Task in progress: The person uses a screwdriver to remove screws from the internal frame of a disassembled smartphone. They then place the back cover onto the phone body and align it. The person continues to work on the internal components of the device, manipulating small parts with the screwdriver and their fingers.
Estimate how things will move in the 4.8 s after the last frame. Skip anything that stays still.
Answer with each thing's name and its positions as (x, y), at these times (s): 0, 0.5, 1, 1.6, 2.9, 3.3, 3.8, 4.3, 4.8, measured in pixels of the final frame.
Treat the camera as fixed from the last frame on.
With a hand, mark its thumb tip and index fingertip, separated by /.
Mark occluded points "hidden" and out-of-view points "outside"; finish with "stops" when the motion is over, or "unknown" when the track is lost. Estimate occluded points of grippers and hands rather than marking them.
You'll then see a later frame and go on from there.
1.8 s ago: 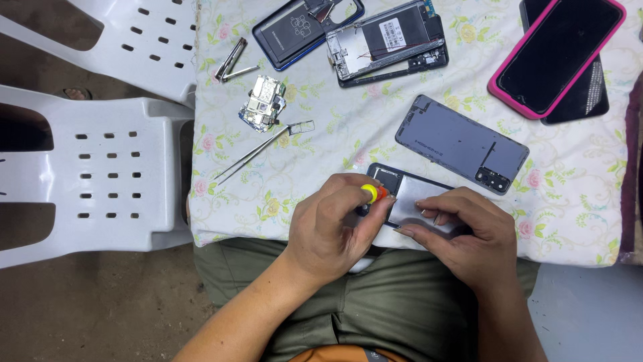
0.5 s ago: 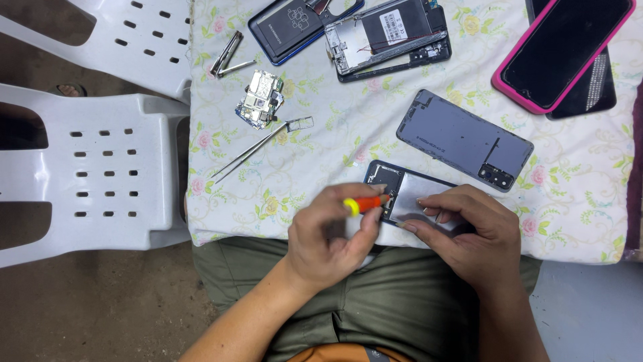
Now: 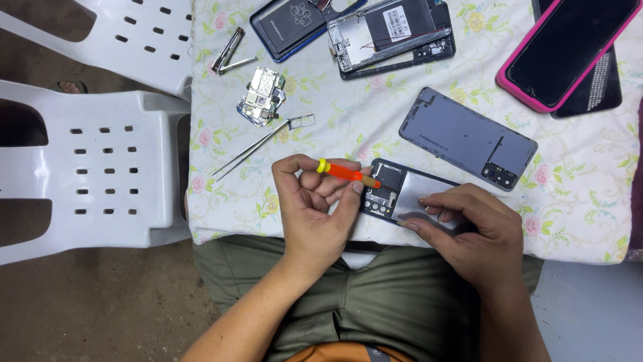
orange screwdriver with yellow cap: (350, 174) (349, 174) (349, 175) (346, 177) (423, 200) (424, 202) (425, 198) (411, 199) (424, 201)
left hand: (354, 187)/(318, 163) (353, 185)/(319, 163) (355, 187)/(318, 164) (354, 188)/(316, 169) (407, 216)/(423, 195) (407, 217)/(411, 203) (421, 212)/(422, 197) (413, 204)/(406, 194) (418, 211)/(426, 201)
right hand: (409, 223)/(426, 197) (408, 225)/(425, 199) (408, 223)/(426, 197) (407, 224)/(424, 198) (416, 222)/(429, 201) (416, 221)/(427, 200) (414, 223)/(429, 200) (413, 223)/(428, 197) (537, 186)/(548, 174)

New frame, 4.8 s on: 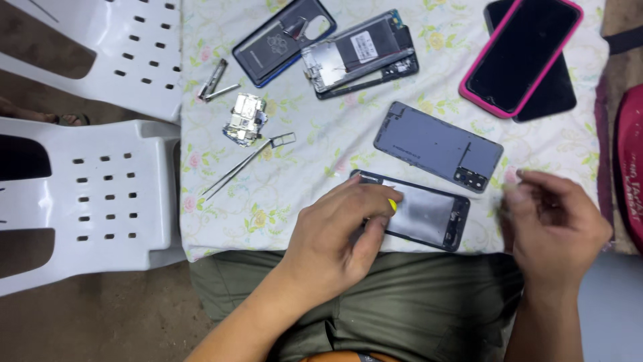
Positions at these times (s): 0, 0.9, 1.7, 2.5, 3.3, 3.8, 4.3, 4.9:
orange screwdriver with yellow cap: (391, 204) (374, 159) (466, 119) (481, 152) (487, 163) (498, 167) (490, 167) (483, 166)
left hand: (387, 214)/(392, 204) (387, 174)/(354, 142) (473, 136)/(455, 101) (482, 169)/(467, 135) (487, 181)/(480, 147) (498, 181)/(499, 154) (497, 186)/(483, 154) (492, 186)/(467, 148)
right hand: (509, 186)/(518, 174) (495, 176)/(506, 170) (484, 176)/(496, 168) (478, 182)/(486, 171) (482, 187)/(488, 178) (484, 188)/(488, 178) (479, 189)/(491, 183) (484, 192)/(493, 184)

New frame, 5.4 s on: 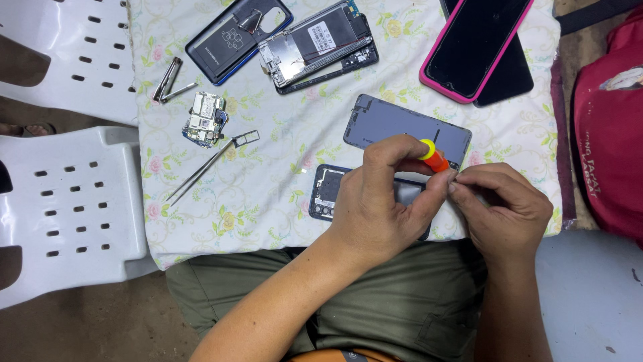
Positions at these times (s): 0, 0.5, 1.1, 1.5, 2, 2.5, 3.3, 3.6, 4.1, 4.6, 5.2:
orange screwdriver with yellow cap: (435, 159) (434, 162) (434, 170) (431, 169) (431, 170) (429, 170) (428, 173) (434, 177) (435, 177) (344, 191) (269, 226)
left hand: (447, 179)/(413, 145) (449, 180)/(412, 150) (448, 190)/(412, 157) (445, 186)/(410, 156) (445, 186)/(413, 156) (444, 186)/(411, 155) (443, 190)/(408, 162) (449, 190)/(425, 166) (447, 192)/(428, 169) (361, 202)/(322, 186) (287, 228)/(245, 228)
right hand: (451, 184)/(461, 175) (453, 183)/(460, 175) (450, 188)/(461, 183) (448, 189)/(458, 180) (447, 187)/(456, 182) (448, 186)/(453, 177) (446, 188)/(453, 183) (446, 191)/(448, 183) (443, 196)/(444, 186) (449, 183)/(451, 180) (438, 183)/(442, 181)

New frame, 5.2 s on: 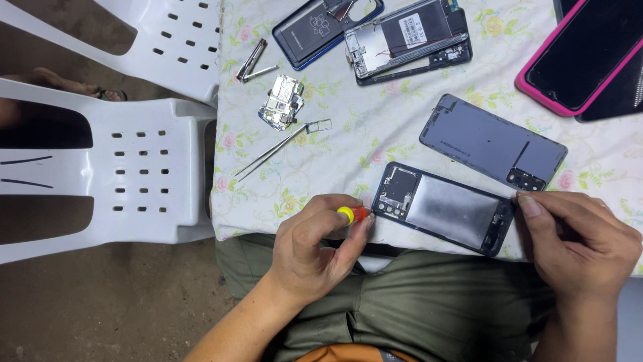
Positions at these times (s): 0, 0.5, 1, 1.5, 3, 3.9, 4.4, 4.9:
orange screwdriver with yellow cap: (356, 214) (360, 218) (379, 229) (389, 233) (364, 238) (401, 250) (400, 252) (384, 242)
left hand: (367, 219)/(339, 213) (376, 223)/(349, 222) (387, 239)/(382, 233) (390, 243)/(379, 236) (375, 241)/(372, 220) (435, 264)/(373, 256) (429, 266)/(379, 251) (402, 257)/(360, 230)
right hand: (527, 196)/(532, 195) (526, 199)/(531, 198) (524, 196)/(531, 197) (524, 199)/(533, 196) (442, 231)/(448, 217) (426, 255)/(435, 245) (420, 257)/(429, 252) (407, 267)/(416, 255)

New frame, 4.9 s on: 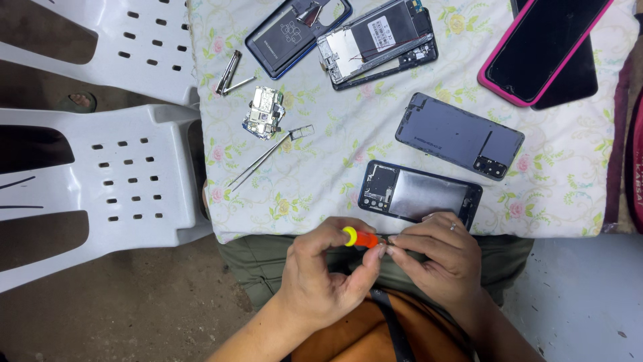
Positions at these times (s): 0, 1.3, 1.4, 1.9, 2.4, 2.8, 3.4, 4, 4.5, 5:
orange screwdriver with yellow cap: (364, 239) (370, 223) (370, 221) (371, 223) (355, 212) (335, 195) (337, 192) (340, 195) (392, 227) (398, 222)
left hand: (381, 248)/(341, 233) (382, 228)/(360, 227) (382, 226)/(360, 227) (384, 227)/(360, 228) (371, 216)/(335, 208) (352, 199)/(309, 188) (355, 197)/(313, 185) (359, 200)/(315, 186) (404, 234)/(396, 233) (395, 241)/(391, 240)
right hand: (389, 249)/(396, 239) (418, 213)/(436, 198) (418, 213)/(436, 198) (418, 214)/(436, 198) (419, 212)/(437, 197) (420, 209)/(436, 196) stops

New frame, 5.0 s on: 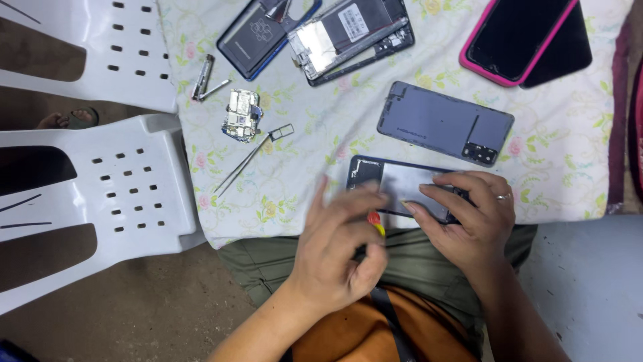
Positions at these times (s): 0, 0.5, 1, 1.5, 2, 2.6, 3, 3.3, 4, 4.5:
orange screwdriver with yellow cap: (376, 222) (372, 228) (376, 228) (377, 222) (361, 167) (418, 110) (431, 168) (438, 174) (444, 180) (456, 188)
left hand: (374, 243)/(368, 242) (382, 235)/(371, 229) (383, 241)/(372, 238) (373, 243)/(369, 238) (376, 178)/(333, 159) (429, 123)/(397, 101) (441, 182)/(410, 158) (448, 188)/(418, 166) (455, 195)/(429, 175) (462, 201)/(448, 185)
right hand: (409, 202)/(424, 190) (411, 205)/(424, 193) (408, 206)/(424, 193) (410, 205)/(424, 191) (449, 191)/(466, 172) (455, 181)/(477, 168) (443, 195)/(456, 173) (447, 191)/(458, 177) (449, 190)/(459, 180) (449, 191)/(458, 184)

